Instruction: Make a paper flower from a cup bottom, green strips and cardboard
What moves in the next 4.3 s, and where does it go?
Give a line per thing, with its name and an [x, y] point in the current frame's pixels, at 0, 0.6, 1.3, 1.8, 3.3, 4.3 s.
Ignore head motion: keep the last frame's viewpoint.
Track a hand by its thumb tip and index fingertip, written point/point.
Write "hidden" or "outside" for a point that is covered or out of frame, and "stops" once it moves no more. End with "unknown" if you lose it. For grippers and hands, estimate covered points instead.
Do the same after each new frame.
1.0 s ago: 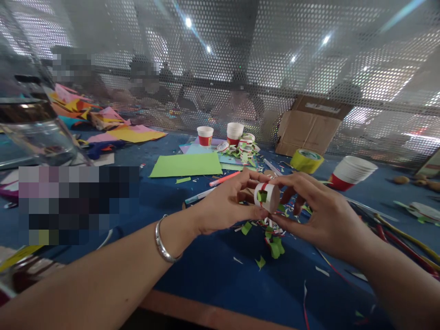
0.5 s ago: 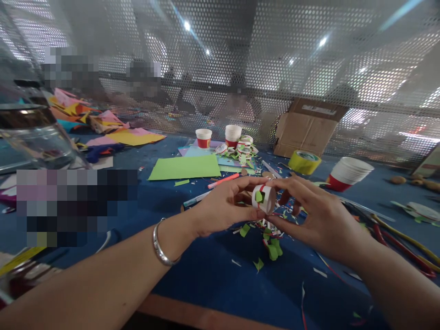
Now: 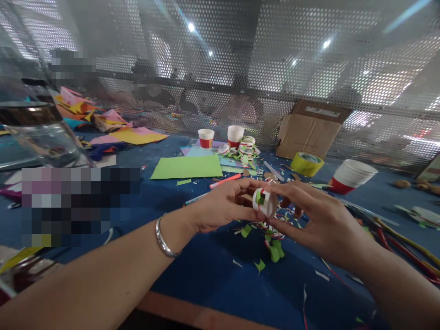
white cup bottom with green strip: [265, 203] [264, 203] [266, 207] [262, 200] [252, 190] [269, 193]
left hand: [270, 220]/[273, 191] [271, 222]/[272, 194] [268, 223]/[279, 193] [263, 211]/[271, 185] [261, 191]/[259, 180] [266, 210]/[274, 179]
right hand: [272, 214]/[262, 187] [274, 216]/[261, 192] [273, 220]/[264, 195] [267, 215]/[258, 184] [274, 197]/[278, 208] [268, 208]/[271, 183]

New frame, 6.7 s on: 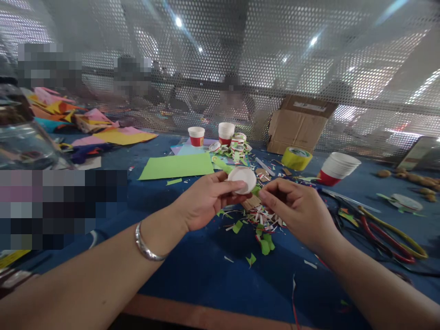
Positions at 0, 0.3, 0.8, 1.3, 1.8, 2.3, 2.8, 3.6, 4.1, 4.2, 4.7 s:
white cup bottom with green strip: [242, 181] [242, 181] [239, 179] [242, 181] [244, 190] [229, 176] [215, 171] [223, 246] stops
left hand: [248, 183]/[250, 177] [250, 185]/[251, 178] [250, 180]/[250, 178] [249, 173]/[251, 179] [253, 183]/[250, 189] [240, 174]/[239, 174] [225, 165]/[222, 167] [232, 211]/[228, 213] [244, 168]/[242, 162] [245, 169]/[242, 162] [245, 168]/[246, 164]
right hand: [258, 192]/[260, 203] [257, 194]/[259, 203] [256, 193]/[259, 203] [259, 188]/[260, 198] [256, 192]/[257, 202] [277, 173]/[273, 183] [279, 172]/[280, 176] [276, 178]/[279, 183] [282, 178]/[282, 184] [280, 178]/[282, 185] [278, 178]/[278, 184]

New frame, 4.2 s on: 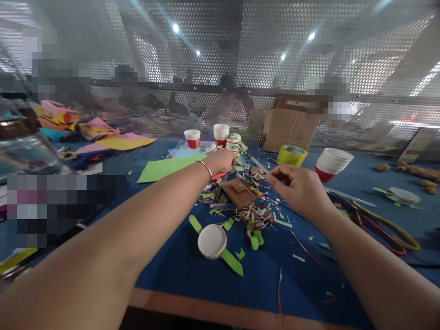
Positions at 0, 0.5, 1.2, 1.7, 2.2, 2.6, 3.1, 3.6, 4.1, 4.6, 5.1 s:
white cup bottom with green strip: [212, 241] [212, 241] [212, 241] [212, 241] [212, 241] [212, 241] [199, 205] [215, 242] stops
left hand: [238, 168]/[236, 162] [236, 167]/[237, 164] [199, 195]/[202, 192] [200, 203]/[202, 199] [201, 202]/[194, 206] [199, 257]/[221, 217] [192, 220]/[208, 192] [235, 226]/[237, 218] [256, 222]/[254, 216] [253, 207]/[256, 203] [257, 203]/[258, 200]
right hand: [267, 176]/[269, 183] [265, 176]/[267, 182] [259, 184]/[262, 188] [257, 187]/[261, 192] [258, 187]/[261, 191] [255, 188]/[258, 193] [259, 189]/[262, 195] [258, 215]/[262, 223] [277, 219]/[273, 225] [267, 201]/[265, 206] [266, 198]/[264, 201]

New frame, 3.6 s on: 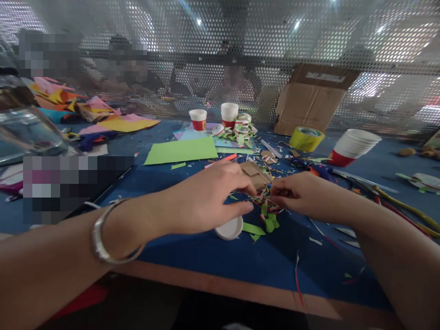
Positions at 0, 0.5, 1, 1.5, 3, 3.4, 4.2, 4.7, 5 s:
red-orange marker: [223, 160] [223, 160] [223, 160] [223, 160] [223, 160] [223, 160] [223, 160] [213, 164] [215, 154]
small brown cardboard disc: hidden hidden hidden [276, 175] [228, 222] [228, 221] [224, 223] stops
left hand: [252, 208]/[253, 200] [270, 205]/[267, 199] [268, 189]/[271, 186] [273, 185]/[275, 182] [224, 239]/[235, 223] [226, 238]/[234, 226] [223, 238]/[230, 227] [223, 238]/[226, 231] [223, 238]/[226, 232]
right hand: [273, 198]/[276, 206] [293, 202]/[288, 208] [284, 184]/[281, 190] [284, 180]/[280, 183] [269, 186]/[268, 188] [268, 187]/[267, 190] [254, 187]/[259, 192] [222, 161]/[221, 161] [222, 154]/[221, 152]

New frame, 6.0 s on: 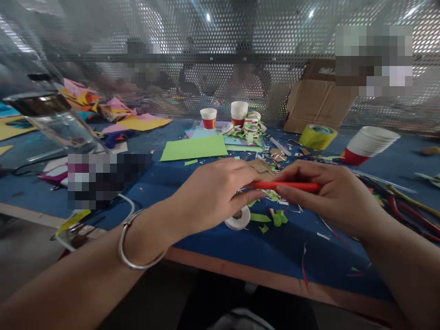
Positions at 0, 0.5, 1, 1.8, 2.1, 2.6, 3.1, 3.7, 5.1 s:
red-orange marker: [283, 186] [307, 167] [278, 194] [263, 198] [267, 202] [262, 199] [258, 200] [260, 197] [270, 207]
left hand: [264, 193]/[262, 187] [250, 167]/[223, 207] [220, 236]/[240, 216] [224, 230]/[232, 234] [224, 231]/[241, 222] [223, 238]/[241, 215] [222, 238]/[239, 220] [222, 240]/[239, 223] [240, 219]/[223, 228]
right hand: [274, 190]/[273, 187] [304, 158]/[317, 173] [265, 195]/[267, 200] [253, 199]/[255, 206] [256, 202]/[259, 210] [252, 201]/[254, 205] [249, 198]/[250, 207] [250, 196]/[253, 204] [259, 207]/[263, 216]

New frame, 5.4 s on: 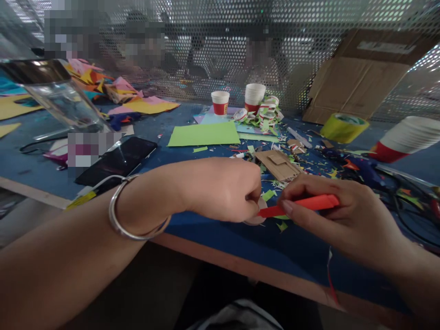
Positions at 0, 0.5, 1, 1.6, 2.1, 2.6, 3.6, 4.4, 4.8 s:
red-orange marker: [298, 206] [290, 214] [290, 215] [297, 216] [316, 201] [331, 192] [295, 198] [284, 197] [285, 200]
left hand: [255, 213]/[245, 221] [248, 203]/[245, 214] [249, 203]/[242, 213] [251, 208]/[245, 218] [252, 203]/[254, 212] [254, 190]/[261, 196] [245, 217]/[240, 231] [239, 221]/[238, 236] [234, 222]/[238, 235]
right hand: [281, 203]/[283, 213] [275, 211]/[272, 214] [276, 212]/[272, 214] [281, 213]/[280, 220] [299, 194]/[296, 202] [313, 183]/[315, 199] [285, 198]/[284, 205] [272, 195]/[271, 200] [275, 196]/[272, 202]

